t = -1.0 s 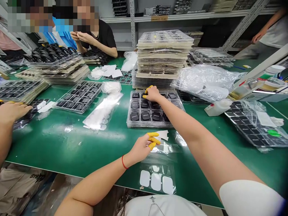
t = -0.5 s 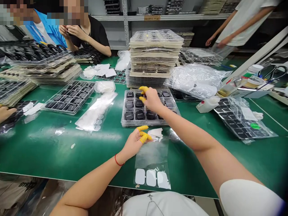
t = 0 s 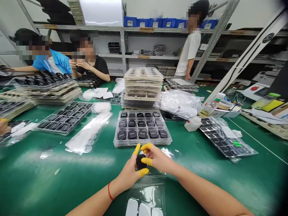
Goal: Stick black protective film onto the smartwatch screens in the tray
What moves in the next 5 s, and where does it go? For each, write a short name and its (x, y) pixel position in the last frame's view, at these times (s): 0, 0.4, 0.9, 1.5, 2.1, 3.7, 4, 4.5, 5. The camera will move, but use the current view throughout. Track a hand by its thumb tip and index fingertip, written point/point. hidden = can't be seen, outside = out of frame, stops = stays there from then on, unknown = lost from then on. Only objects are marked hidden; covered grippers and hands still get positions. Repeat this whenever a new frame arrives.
black smartwatch body: (141, 162) (141, 163) (141, 162) (142, 160) (143, 162) (136, 154) (137, 162) (138, 164) (144, 167)
small white wiping cloth: (148, 153) (148, 153) (150, 153) (141, 167) (147, 146) (147, 151) stops
clear backing sheet with protective films: (145, 203) (145, 203) (145, 203) (145, 203) (145, 203) (145, 203) (152, 165) (149, 165) (153, 186)
black protective film with white logo: (144, 211) (144, 211) (144, 211) (144, 211) (144, 211) (144, 211) (152, 161) (148, 164) (147, 168)
left hand: (149, 169)/(142, 147) (149, 173)/(145, 157) (148, 173)/(145, 156) (149, 177)/(147, 159) (148, 172)/(146, 156) (143, 162)/(137, 147) (144, 172)/(138, 153) (142, 159)/(144, 154) (149, 175)/(148, 158)
right hand: (144, 160)/(141, 154) (167, 155)/(165, 157) (147, 158)/(146, 159) (145, 165)/(142, 168) (148, 151)/(147, 152) (159, 168)/(155, 157) (153, 160)/(148, 156) (152, 160)/(149, 160) (148, 160)/(147, 160)

